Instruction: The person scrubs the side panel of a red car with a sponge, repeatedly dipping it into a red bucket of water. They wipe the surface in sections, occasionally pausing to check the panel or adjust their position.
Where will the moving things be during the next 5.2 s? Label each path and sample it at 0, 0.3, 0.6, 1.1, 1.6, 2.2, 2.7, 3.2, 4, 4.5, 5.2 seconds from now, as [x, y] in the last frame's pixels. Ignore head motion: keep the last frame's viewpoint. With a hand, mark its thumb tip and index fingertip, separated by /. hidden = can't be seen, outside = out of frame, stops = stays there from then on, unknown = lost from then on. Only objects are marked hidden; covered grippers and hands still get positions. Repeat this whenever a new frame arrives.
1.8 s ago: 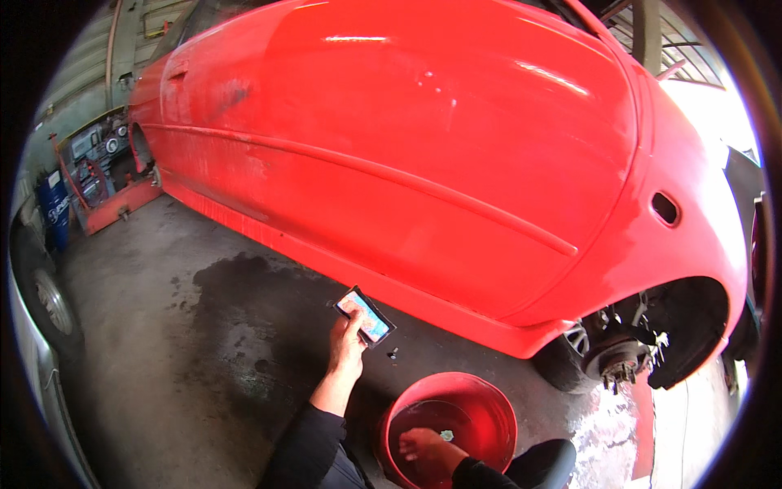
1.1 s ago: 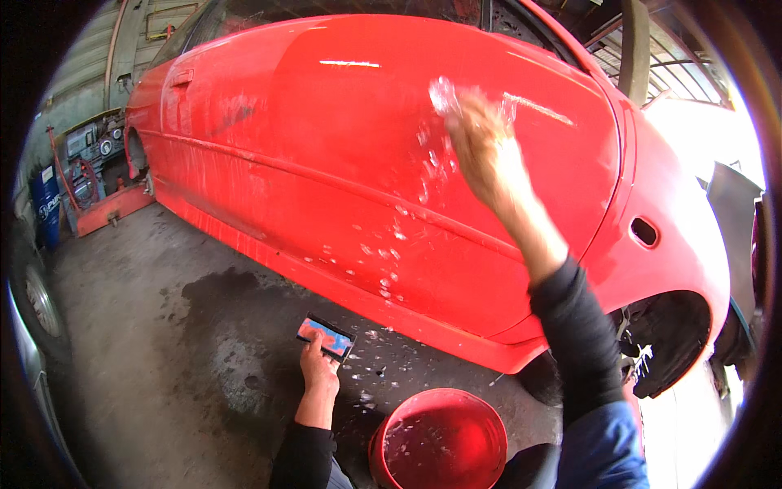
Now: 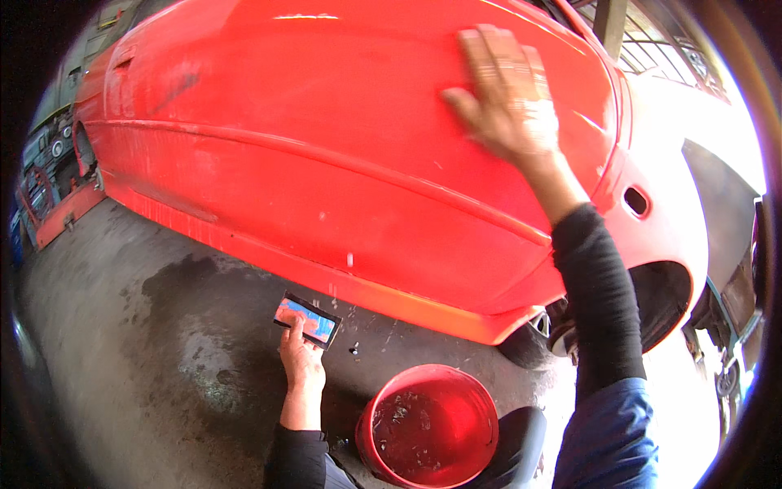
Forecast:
blue and pink sanding block: [307, 322] [329, 317] [328, 317] [332, 320] [310, 314] [285, 317] [310, 314] [322, 319] [294, 317] [336, 328] [345, 327]
left hand: [295, 316]/[299, 308] [319, 311]/[324, 307] [319, 311]/[322, 307] [325, 314]/[328, 312] [300, 306]/[302, 303] [275, 310]/[280, 308] [300, 307]/[306, 309] [314, 312]/[318, 314] [281, 311]/[286, 309] [332, 320]/[332, 322] [337, 321]/[341, 322]
right hand: [453, 95]/[468, 39] [456, 218]/[469, 165] [448, 247]/[458, 204] [414, 340]/[415, 312] [386, 448]/[388, 448] [286, 195]/[277, 187] [402, 432]/[407, 436] [417, 423]/[414, 429] [386, 361]/[382, 358] [393, 435]/[394, 430] [392, 436]/[393, 435]

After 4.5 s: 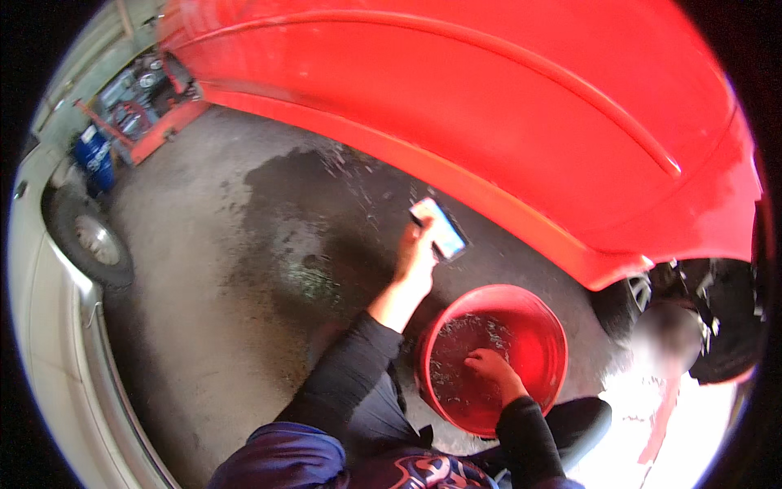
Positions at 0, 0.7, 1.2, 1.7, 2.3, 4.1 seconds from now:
blue and pink sanding block: [439, 229] [449, 229] [449, 229] [374, 205] [445, 220] [468, 253]
left hand: [435, 218]/[435, 221] [442, 221]/[446, 223] [443, 221]/[447, 219] [359, 196]/[365, 199] [438, 209]/[442, 200] [470, 255]/[467, 249]
right hand: [464, 361]/[467, 356] [463, 362]/[465, 361] [469, 363]/[469, 365] [406, 148]/[397, 140] [463, 258]/[475, 222] [446, 382]/[448, 374]

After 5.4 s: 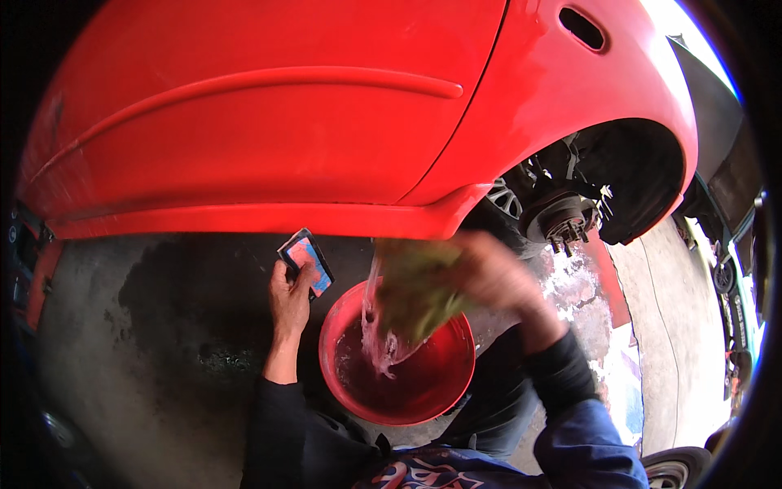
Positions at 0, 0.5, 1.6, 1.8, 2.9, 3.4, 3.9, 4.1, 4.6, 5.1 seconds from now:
blue and pink sanding block: [305, 263] [307, 266] [305, 264] [308, 264] [337, 282] [372, 362] [366, 365] [366, 364] [361, 362] [357, 311]
yellow-green cloth: [418, 287] [478, 113] [401, 301] [443, 215] [370, 380] stops
black sandpaper sheet: hidden hidden hidden hidden hidden hidden [399, 350] [383, 310] [387, 313] [416, 375]
left hand: [309, 263]/[305, 261] [310, 267]/[305, 265] [307, 263]/[305, 257] [309, 266]/[305, 259] [340, 283]/[341, 276] [381, 361]/[363, 364] [379, 361]/[360, 365] [370, 366]/[358, 363] [366, 363]/[359, 358] [359, 313]/[348, 306]
right hand: [440, 277]/[420, 257] [454, 127]/[483, 78] [389, 303]/[395, 286] [443, 209]/[455, 197] [365, 375]/[361, 365] [379, 383]/[379, 374] [384, 348]/[384, 338] [381, 313]/[372, 304] [390, 308]/[378, 308] [396, 356]/[392, 352]

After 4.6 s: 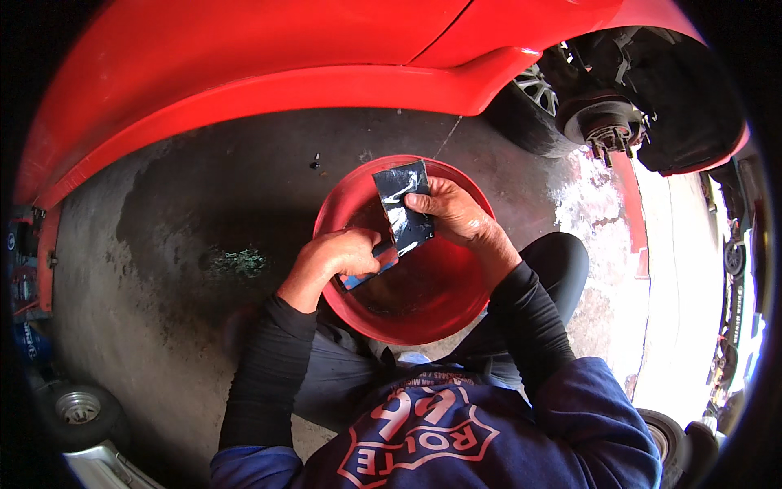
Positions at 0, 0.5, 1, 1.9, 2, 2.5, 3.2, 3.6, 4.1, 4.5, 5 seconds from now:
blue and pink sanding block: [373, 263] [365, 202] [381, 207] [377, 203] [377, 207] [364, 260] stops
black sandpaper sheet: [404, 205] [433, 276] hidden hidden hidden hidden hidden hidden hidden hidden hidden
black sandpaper with tan backing: hidden hidden hidden [452, 243] [443, 227] [420, 203] [417, 118] outside outside outside outside
left hand: [378, 264]/[370, 257] [369, 204]/[356, 196] [381, 228]/[372, 219] [379, 216]/[367, 206] [381, 214]/[364, 210] [400, 207]/[398, 198] [347, 155]/[356, 160] [354, 159]/[364, 169] [348, 166]/[367, 172] [308, 154]/[331, 156] [297, 147]/[321, 147]
right hand: [408, 198]/[393, 198] [412, 253]/[407, 248] [393, 267]/[395, 268] [425, 245]/[428, 244] [425, 217]/[418, 216] [434, 174]/[431, 162] [434, 136]/[413, 107] [520, 65]/outside [322, 19]/outside [209, 11]/outside [175, 23]/[133, 17]

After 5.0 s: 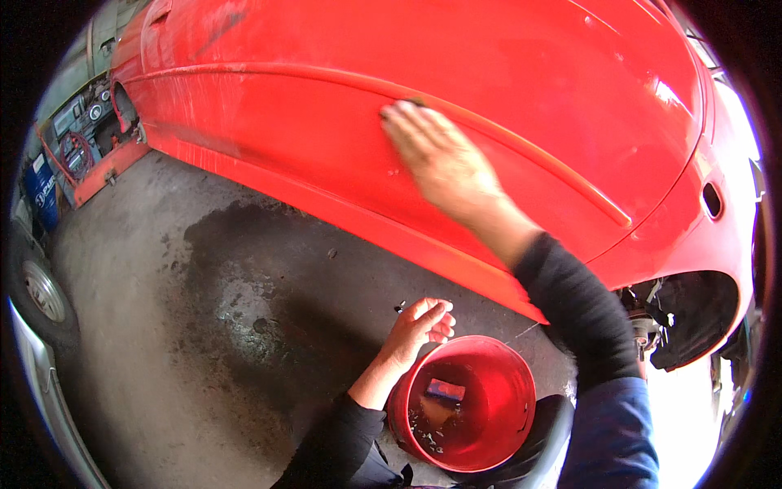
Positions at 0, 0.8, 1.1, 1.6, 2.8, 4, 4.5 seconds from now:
black sandpaper with tan backing: [409, 106] [611, 136] [394, 42] [639, 129] [672, 93] [579, 111] [605, 46]
left hand: [442, 304]/[451, 310] [444, 307]/[457, 309] [444, 301]/[456, 302] [430, 298]/[445, 299] [437, 305]/[449, 308] [410, 292]/[425, 293] [392, 275]/[412, 276]
right hand: [424, 163]/[399, 122] [570, 169]/[569, 124] [398, 105]/[377, 70] [587, 151]/[599, 109] [627, 94]/[648, 67] [536, 141]/[538, 97] [544, 70]/[541, 29]

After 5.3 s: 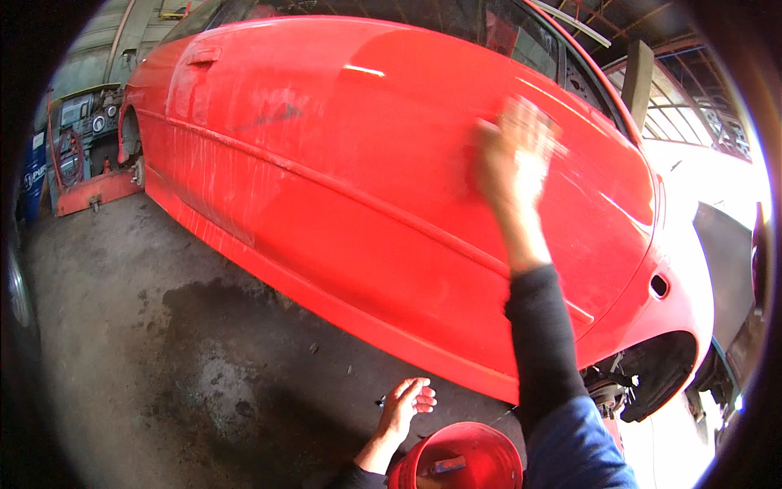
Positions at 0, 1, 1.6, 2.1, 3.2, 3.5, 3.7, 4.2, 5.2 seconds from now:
black sandpaper with tan backing: [533, 120] [618, 134] [631, 235] [552, 247] [417, 226] [569, 305] [490, 232] [523, 259] [403, 204]
left hand: [416, 380]/[425, 383] [407, 380]/[415, 384] [413, 379]/[421, 382] [417, 380]/[422, 383] [413, 375]/[419, 378] [418, 385]/[427, 385] [415, 382]/[424, 382] [422, 388]/[432, 384] [399, 371]/[409, 372]
right hand: [484, 129]/[513, 104] [609, 136]/[605, 133] [594, 246]/[618, 220] [539, 295]/[533, 263] [398, 266]/[397, 233] [540, 328]/[544, 301] [469, 282]/[465, 251] [495, 294]/[490, 263] [399, 258]/[389, 226]

